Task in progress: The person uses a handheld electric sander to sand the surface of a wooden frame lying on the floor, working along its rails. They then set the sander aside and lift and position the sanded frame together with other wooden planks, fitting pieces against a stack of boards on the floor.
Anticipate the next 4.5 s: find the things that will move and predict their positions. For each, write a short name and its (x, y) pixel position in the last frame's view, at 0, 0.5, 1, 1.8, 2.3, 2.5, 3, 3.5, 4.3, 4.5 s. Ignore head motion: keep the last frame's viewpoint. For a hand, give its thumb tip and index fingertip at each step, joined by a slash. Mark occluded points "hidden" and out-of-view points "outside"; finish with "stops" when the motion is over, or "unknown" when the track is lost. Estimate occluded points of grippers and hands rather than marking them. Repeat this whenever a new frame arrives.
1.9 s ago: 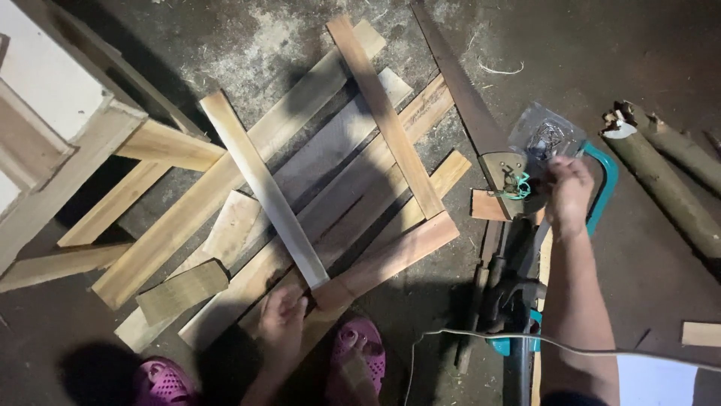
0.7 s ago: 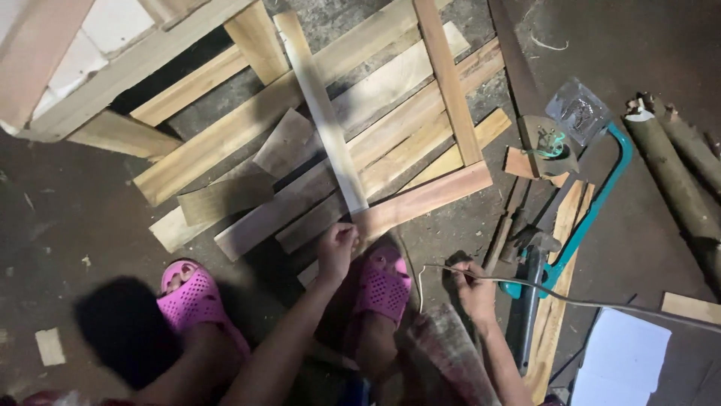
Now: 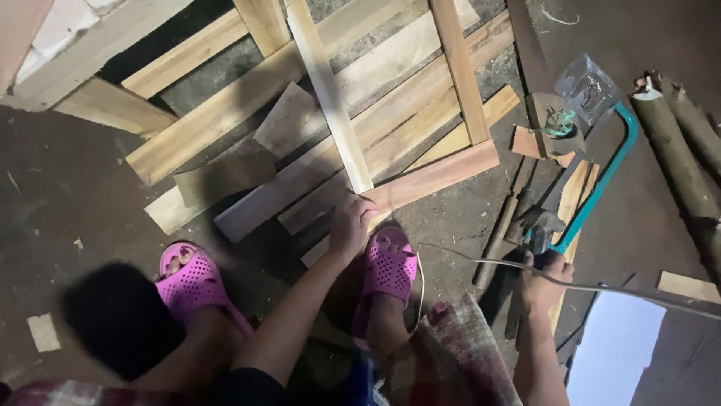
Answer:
U-shaped wooden frame: (430, 178) (430, 178) (430, 178) (430, 178) (430, 178) (430, 178) (430, 178) (430, 178) (441, 178) (446, 175)
claw hammer: (534, 259) (534, 281) (483, 272) (405, 258) (404, 253) (405, 254) (405, 254) (412, 257) (413, 258) (418, 256)
left hand: (378, 210)/(375, 208) (376, 215)/(377, 212) (379, 214)/(380, 217) (381, 215)/(375, 220) (382, 220)/(379, 223) (384, 219)/(379, 221) (374, 215)/(374, 218) (368, 209)/(360, 211) (363, 198)/(347, 159) (364, 193)/(356, 157)
right hand: (527, 255)/(546, 256) (522, 271)/(536, 264) (430, 331)/(438, 322) (385, 253)/(402, 261) (387, 252)/(402, 256) (385, 251)/(404, 250) (385, 249)/(402, 244) (397, 254)/(411, 252) (403, 260)/(413, 258) (409, 259)/(420, 255)

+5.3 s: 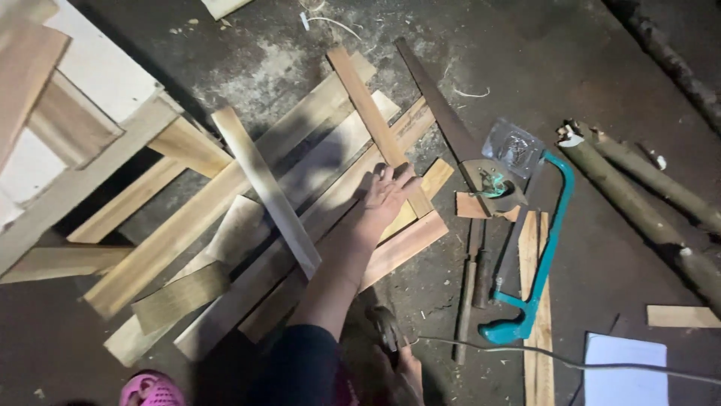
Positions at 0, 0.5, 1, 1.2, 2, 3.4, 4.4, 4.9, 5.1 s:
U-shaped wooden frame: (394, 250) (396, 247) (396, 246) (396, 245) (369, 262) stops
claw hammer: (391, 342) (387, 342) (389, 337) (389, 336) (377, 327) (361, 323) (370, 318) (372, 320) (380, 315)
left hand: (402, 193)/(418, 178) (408, 188)/(419, 191) (395, 194)/(416, 182) (391, 193)/(415, 181) (320, 303)/(315, 285) (322, 302)/(323, 303) (326, 289)/(322, 290) stops
right hand: (378, 356)/(389, 337) (380, 350)/(389, 331) (376, 350)/(387, 333) (377, 349)/(390, 330) (366, 331)/(386, 319) (348, 327)/(365, 308) (364, 332)/(375, 320) (364, 323)/(377, 315) (372, 333)/(388, 321)

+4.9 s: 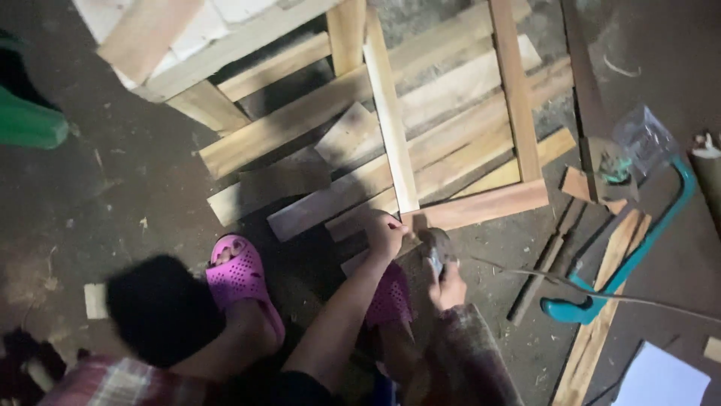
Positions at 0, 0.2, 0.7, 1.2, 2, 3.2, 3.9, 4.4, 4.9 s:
U-shaped wooden frame: (475, 209) (475, 209) (475, 209) (475, 209) (475, 209) (477, 206) (491, 208) (510, 202) (524, 195)
claw hammer: (437, 263) (443, 261) (438, 262) (451, 268) (449, 254) (509, 386) (590, 359) (591, 347) (591, 347)
left hand: (407, 225)/(400, 222) (405, 223)/(401, 223) (406, 224)/(399, 222) (405, 226)/(398, 224) (404, 225)/(398, 224) (413, 228)/(397, 218) (415, 235)/(402, 223) (419, 235)/(407, 219) (444, 215)/(437, 198)
right hand: (431, 263)/(442, 260) (433, 274)/(448, 268) (430, 261)/(442, 257) (437, 266)/(446, 283) (433, 260)/(442, 264) (493, 384)/(505, 375) (580, 343)/(592, 338) (499, 270)/(509, 268) (511, 261)/(514, 268)

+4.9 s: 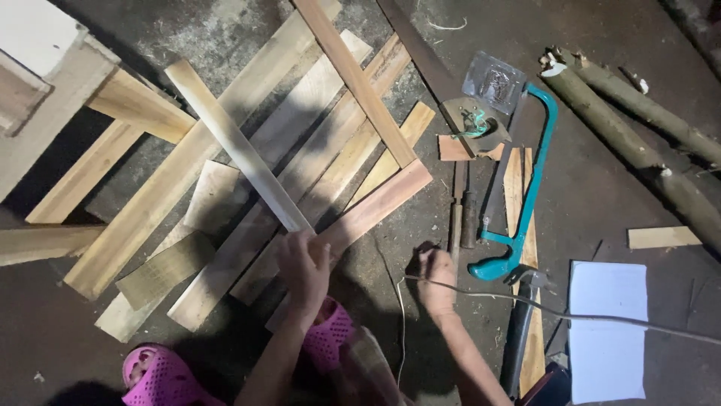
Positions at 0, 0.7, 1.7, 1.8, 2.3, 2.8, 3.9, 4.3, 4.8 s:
U-shaped wooden frame: (370, 210) (357, 206) (302, 223) (306, 220) (304, 210) (302, 203) (299, 197) stops
left hand: (327, 244)/(313, 231) (303, 240)/(277, 229) (375, 228)/(355, 186) (381, 227)/(360, 185) (374, 212)/(357, 174) (371, 207)/(356, 167) (368, 208)/(353, 176) (369, 199)/(362, 170) (376, 196)/(378, 184)
right hand: (421, 253)/(427, 257) (429, 164)/(426, 167) (395, 201)/(393, 200) (394, 197)/(393, 198) (391, 191)/(389, 191) (390, 185)/(388, 186) (392, 186)/(391, 187) (389, 190)/(388, 190) (380, 195)/(388, 185)

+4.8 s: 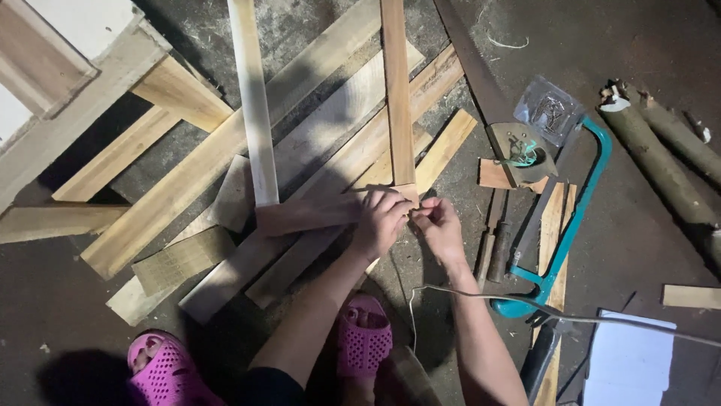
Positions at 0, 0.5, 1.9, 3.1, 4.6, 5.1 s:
claw hammer: (543, 350) (543, 350) (458, 271) (444, 253) (436, 244) (445, 246)
right hand: (414, 216)/(423, 206) (446, 230)/(454, 229) (446, 263)/(452, 270) (434, 243)/(440, 252) (426, 235)/(429, 237) (435, 235)/(443, 229)

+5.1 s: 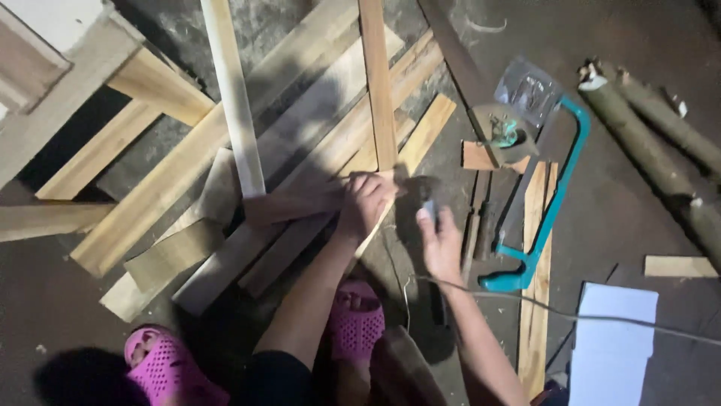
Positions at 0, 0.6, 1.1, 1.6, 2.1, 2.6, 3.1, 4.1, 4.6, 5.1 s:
claw hammer: (431, 226) (420, 226) (423, 225) (453, 239) (540, 307) (447, 255) (424, 230) (422, 229) (532, 279) (527, 303)
left hand: (390, 198)/(390, 192) (391, 197)/(392, 192) (389, 198)/(390, 197) (391, 204)/(391, 195) (397, 214)/(408, 196) (389, 202)/(386, 194) (386, 201)/(385, 189) (383, 206)/(384, 190) (268, 218)/(251, 198) (260, 202)/(234, 189)
right hand: (421, 215)/(429, 209) (413, 220)/(414, 228) (415, 217)/(420, 221) (441, 220)/(459, 221) (536, 293)/(550, 307) (437, 248)/(443, 250) (415, 221)/(419, 228) (410, 223)/(418, 228) (528, 272)/(546, 277) (421, 195)/(432, 191)

